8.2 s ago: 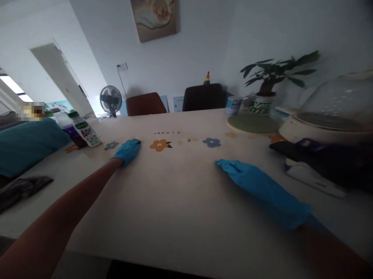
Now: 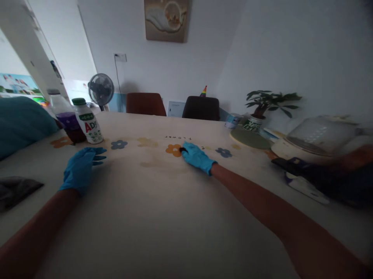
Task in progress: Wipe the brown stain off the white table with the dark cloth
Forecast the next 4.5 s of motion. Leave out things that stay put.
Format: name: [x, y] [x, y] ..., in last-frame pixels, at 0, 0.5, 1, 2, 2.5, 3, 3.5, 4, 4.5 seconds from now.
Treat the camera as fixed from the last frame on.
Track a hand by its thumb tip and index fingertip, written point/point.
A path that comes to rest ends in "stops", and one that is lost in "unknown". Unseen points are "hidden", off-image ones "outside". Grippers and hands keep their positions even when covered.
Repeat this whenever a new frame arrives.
small black cloth: [182, 150] hidden hidden [208, 158] [163, 164] [175, 164] [186, 165] [178, 153] [130, 145]
left hand: [97, 153]/[101, 151] [99, 154]/[102, 149] [100, 153]/[102, 150] [93, 152]/[96, 149] [87, 147]/[91, 144] [88, 149]/[94, 146] [89, 150]/[94, 147] [92, 149]/[97, 147] [92, 149]/[96, 148]

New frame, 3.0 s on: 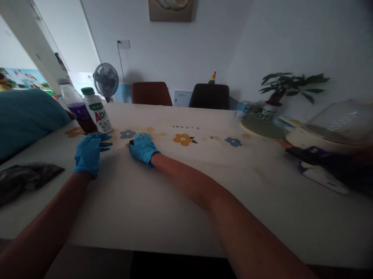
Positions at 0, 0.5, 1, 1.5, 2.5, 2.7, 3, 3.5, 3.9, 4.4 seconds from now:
small black cloth: [183, 154] [195, 154] [186, 143] [139, 135] [176, 158] [150, 150] [131, 138] [140, 135] [148, 133] [146, 124]

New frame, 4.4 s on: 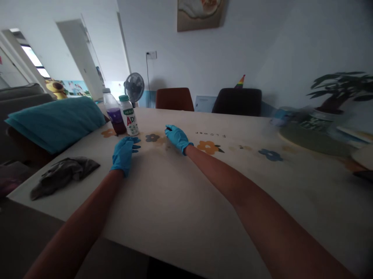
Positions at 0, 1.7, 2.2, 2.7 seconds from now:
small black cloth: [169, 129] [255, 169] [264, 177] hidden
right hand: [161, 130]/[163, 127] [249, 167]/[241, 161] [254, 175]/[250, 172] [160, 148]/[156, 149]

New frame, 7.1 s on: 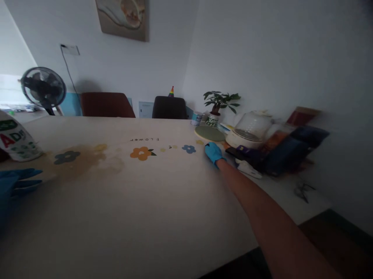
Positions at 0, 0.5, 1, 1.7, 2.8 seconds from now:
small black cloth: [207, 145] [164, 136] [97, 149] [172, 133] [109, 144]
right hand: [199, 146]/[203, 144] [158, 138]/[160, 135] [91, 153]/[94, 148] [165, 131]/[167, 131] [97, 142]/[98, 138]

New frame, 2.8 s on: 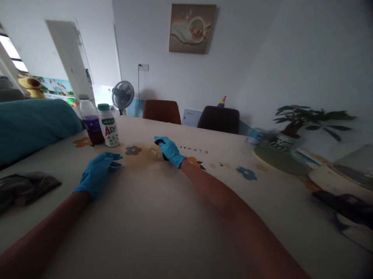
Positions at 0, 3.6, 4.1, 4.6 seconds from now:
small black cloth: [161, 147] hidden hidden [155, 157]
left hand: [117, 156]/[118, 158] [106, 156]/[109, 154] unknown

